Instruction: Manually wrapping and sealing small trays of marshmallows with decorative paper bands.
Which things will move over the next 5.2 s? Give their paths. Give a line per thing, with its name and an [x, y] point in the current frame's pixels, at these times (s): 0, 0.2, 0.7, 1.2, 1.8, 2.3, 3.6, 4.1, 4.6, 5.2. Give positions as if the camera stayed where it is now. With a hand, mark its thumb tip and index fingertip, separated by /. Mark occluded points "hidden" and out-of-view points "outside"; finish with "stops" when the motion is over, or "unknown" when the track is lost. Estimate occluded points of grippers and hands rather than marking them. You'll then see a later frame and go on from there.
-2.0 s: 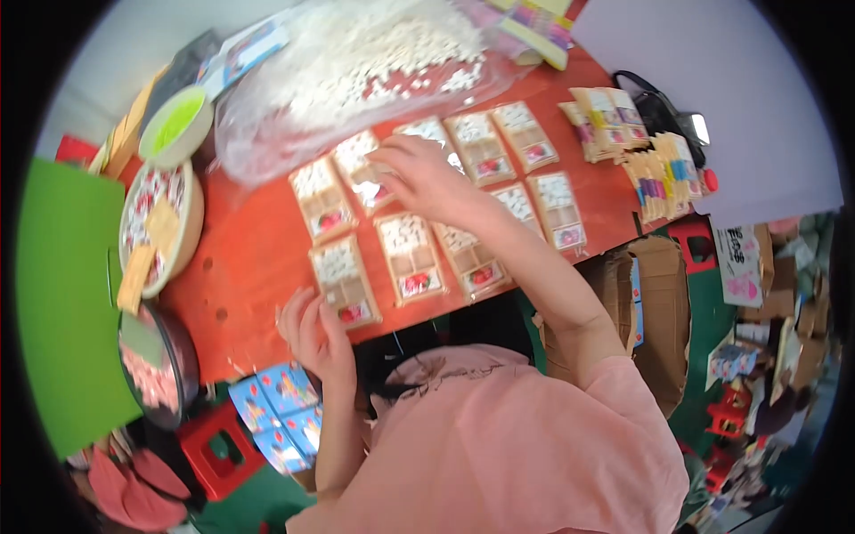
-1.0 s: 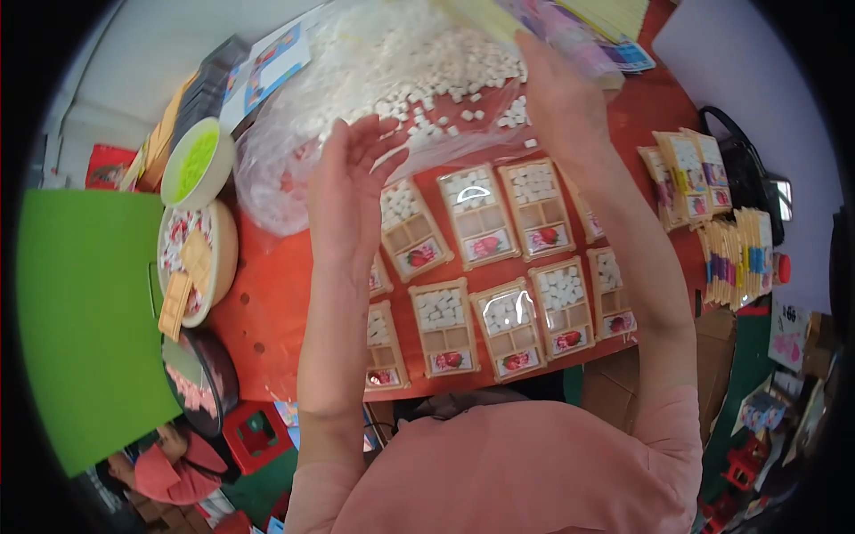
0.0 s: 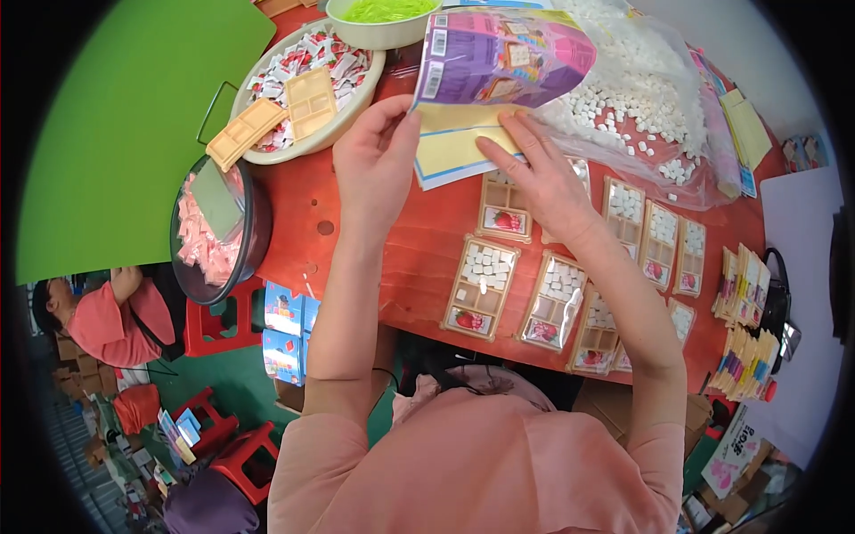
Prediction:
stack of colorful label sheets: [481, 100] [452, 107] [345, 141] [371, 185] [368, 189] [368, 175] [373, 208] [382, 212] stops
purple label band: [497, 91] [460, 119] [387, 129] [400, 179] [417, 178] [476, 146] [531, 301] [489, 297] stops
purple label band: [505, 64] [461, 93] [324, 107] [358, 183] [352, 192] [351, 176] [380, 241] [391, 253] stops
left hand: [413, 112]/[415, 97] [381, 140]/[385, 130] [341, 211]/[340, 196] [362, 219]/[367, 209] [367, 225]/[369, 217] [332, 216]/[334, 211] [396, 267]/[409, 256] [457, 270]/[443, 250] [459, 268]/[436, 242] [461, 264]/[441, 240]
right hand: [527, 170]/[483, 141] [494, 186]/[455, 160] [478, 183]/[457, 142] [375, 217]/[369, 206] [371, 215]/[373, 211] [531, 144]/[527, 134] [576, 326]/[580, 314] [519, 322]/[517, 313] [517, 320]/[514, 311] [517, 325]/[510, 311]

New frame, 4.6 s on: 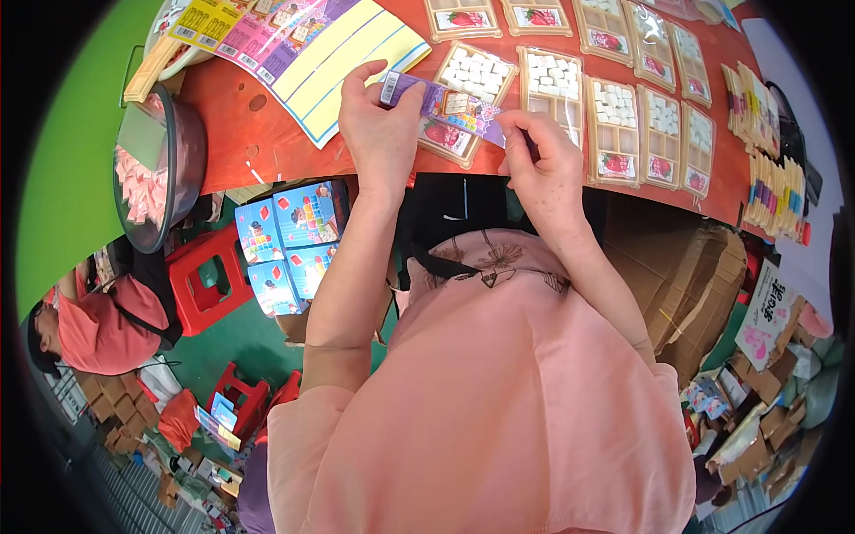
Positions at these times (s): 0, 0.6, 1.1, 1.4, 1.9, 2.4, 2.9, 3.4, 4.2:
purple label band: [457, 107] [461, 107] [459, 103] [453, 112] [451, 135] [452, 135] [454, 138] [454, 132] [437, 125]
marshmallow tray: [464, 104] [464, 104] [464, 103] [459, 111] [455, 129] [456, 130] [454, 134] [455, 130] [451, 123]
left hand: [420, 86]/[386, 68] [422, 82]/[390, 65] [422, 82]/[391, 66] [414, 94]/[388, 76] [391, 169]/[386, 169] [424, 160]/[432, 167] [428, 163]/[434, 165] [426, 156]/[430, 154] [436, 156]/[440, 165]
right hand: [510, 129]/[504, 119] [513, 136]/[498, 118] [507, 147]/[485, 120] [505, 163]/[473, 130] [503, 186]/[472, 152] [510, 186]/[471, 150] [512, 182]/[475, 151] [483, 151]/[490, 141] [453, 136]/[453, 141]

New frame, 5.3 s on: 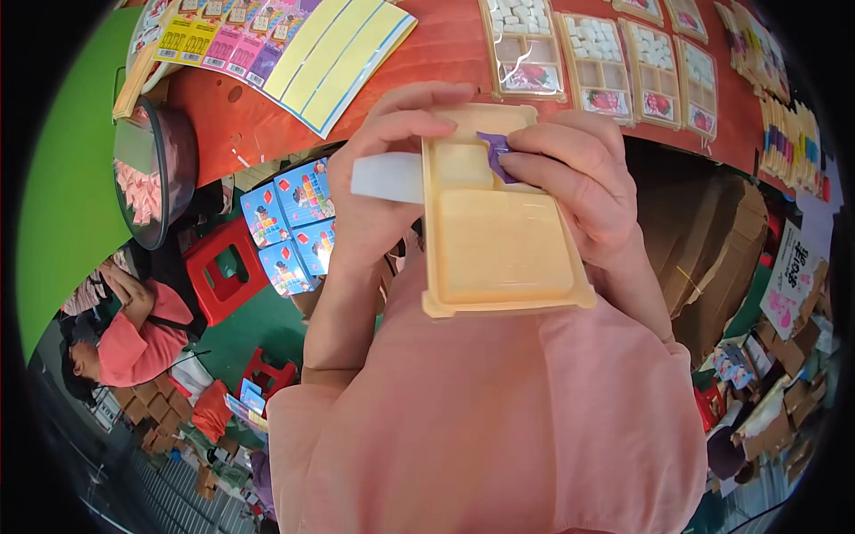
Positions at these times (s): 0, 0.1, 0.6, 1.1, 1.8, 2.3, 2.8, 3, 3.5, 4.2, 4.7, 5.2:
stack of colorful label sheets: [291, 47] [291, 47] [291, 47] [291, 47] [291, 47] [291, 47] [292, 35] [287, 44] [310, 39] [297, 58] [303, 57] [314, 47]
purple label band: [494, 154] [492, 157] [496, 138] [544, 130] [605, 123] [733, 117] [747, 121] stops
marshmallow tray: [497, 211] [487, 214] [477, 175] [510, 198] [592, 94] [733, 111] [747, 118] stops
purple label band: [279, 35] [279, 35] [279, 35] [279, 35] [279, 35] [279, 35] [292, 36] [298, 34] [325, 23] [304, 48] [306, 53] [340, 26]
left hand: [475, 176]/[454, 118] [484, 184]/[458, 117] [451, 162]/[422, 151] [511, 192]/[506, 138] [560, 172]/[579, 120] [496, 111]/[498, 93] [363, 97]/[337, 80] [290, 85]/[259, 84] [298, 91]/[271, 87] [268, 122]/[235, 116] [267, 116]/[249, 113] [288, 108]/[266, 104]
right hand: [511, 195]/[513, 152] [513, 200]/[513, 160] [520, 175]/[521, 142] [538, 194]/[539, 144] [637, 119]/[636, 73] [752, 124]/[756, 117] [465, 43]/[453, 27] [368, 36]/[358, 27] [299, 81]/[296, 78] [268, 124]/[274, 120] [273, 117]/[277, 111] [289, 101]/[293, 97]

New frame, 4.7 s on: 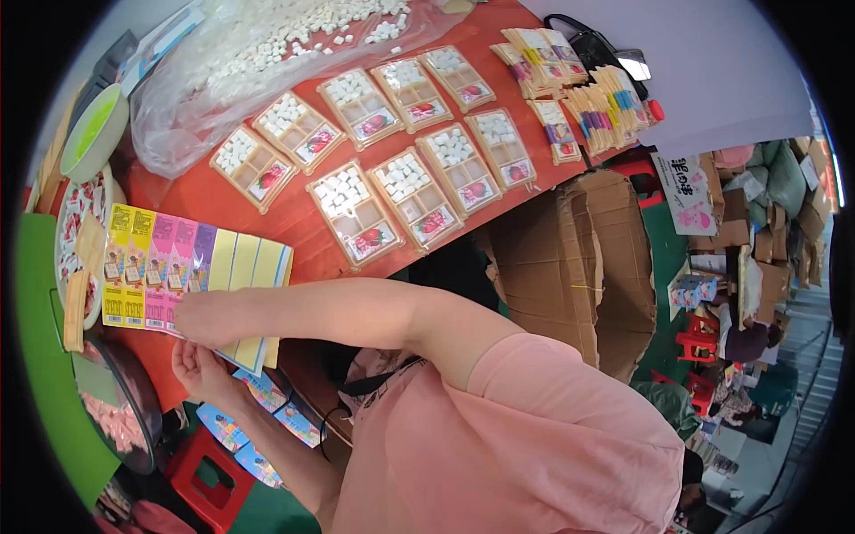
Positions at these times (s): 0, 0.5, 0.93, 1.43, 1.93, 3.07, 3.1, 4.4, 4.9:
stack of colorful label sheets: [200, 274] [202, 272] [202, 269] [201, 274] [197, 279] [202, 293] stops
purple label band: [200, 267] [209, 249] [209, 244] [201, 265] [200, 264] [202, 267] [200, 264] [192, 287] [252, 268]
marshmallow tray: [354, 215] [354, 215] [354, 215] [354, 215] [354, 215] [354, 215] [354, 215] [351, 212] [339, 234]
left hand: [195, 337]/[179, 337] [209, 327]/[190, 327] [206, 323]/[191, 323] [196, 337]/[181, 339] [197, 336]/[181, 339] [210, 335]/[195, 333] [214, 328]/[198, 325] [170, 344]/[173, 317] [222, 311]/[226, 289]
right hand: [201, 338]/[201, 332] [207, 322]/[209, 316] [204, 320]/[207, 313] [204, 333]/[205, 326] [198, 336]/[200, 328] [192, 309]/[198, 305] [190, 308]/[196, 304] [327, 205]/[316, 183] [316, 224]/[303, 206]

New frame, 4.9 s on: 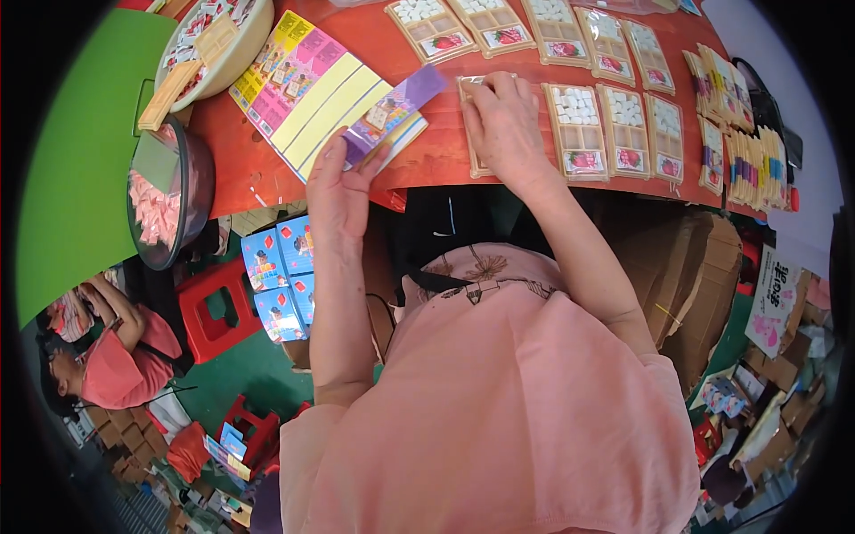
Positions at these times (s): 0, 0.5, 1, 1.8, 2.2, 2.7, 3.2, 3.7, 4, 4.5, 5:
purple label band: [389, 115] [434, 125] [505, 128] [482, 164] [467, 192] [504, 216] [517, 216] [539, 225] [562, 226] [620, 174] [723, 167]
marshmallow tray: [492, 125] [497, 128] [497, 128] [477, 161] [464, 183] [501, 196] [527, 193] [534, 252] [575, 266] [603, 151] [723, 153]
left hand: [338, 138]/[351, 122] [361, 135]/[379, 118] [456, 123]/[436, 98] [435, 168]/[425, 153] [436, 204]/[434, 202] [487, 218]/[495, 206] [506, 223]/[500, 198] [504, 239]/[479, 206] [526, 254]/[539, 230] [566, 178]/[552, 139] [537, 177]/[542, 168]
right hand: [473, 106]/[469, 84] [491, 89]/[482, 65] [549, 117]/[545, 104] [517, 179]/[491, 154] [509, 199]/[481, 174] [516, 192]/[511, 179] [537, 207]/[525, 175] [519, 255]/[540, 227] [559, 253]/[550, 236] [566, 197]/[606, 140] [703, 161]/[721, 153]

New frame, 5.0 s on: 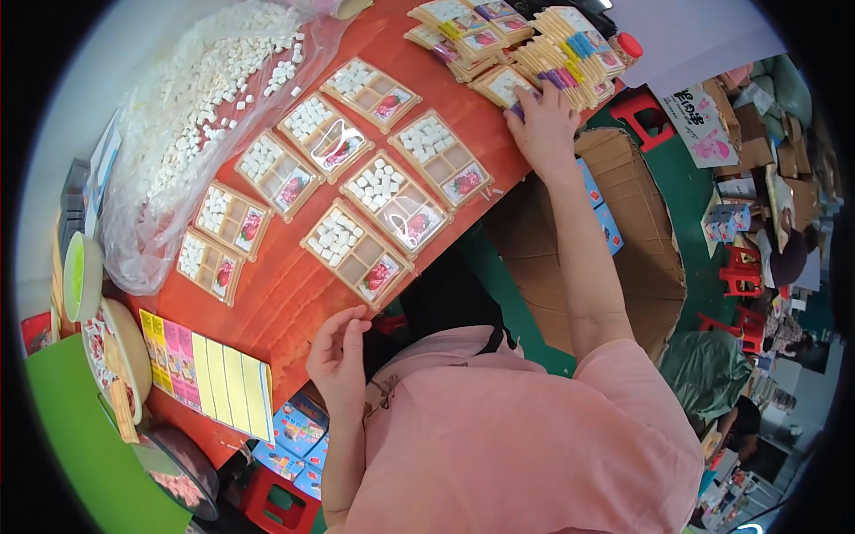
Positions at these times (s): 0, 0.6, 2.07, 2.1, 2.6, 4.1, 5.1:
stack of colorful label sheets: [200, 370] [200, 370] [239, 379] [240, 382] [244, 376] [242, 364] [240, 365]
marshmallow tray: [513, 93] [504, 111] hidden hidden hidden hidden hidden
left hand: [355, 323]/[355, 309] [377, 323]/[365, 307] [229, 412]/[217, 412] [231, 413]/[220, 412] [245, 417]/[229, 409] [236, 407]/[219, 404] [232, 405]/[217, 407]
right hand: [507, 115]/[517, 88] [422, 174]/[418, 156] [286, 407]/[259, 391] [284, 404]/[260, 391] [242, 414]/[239, 412] [234, 400]/[234, 395] [229, 401]/[227, 397]

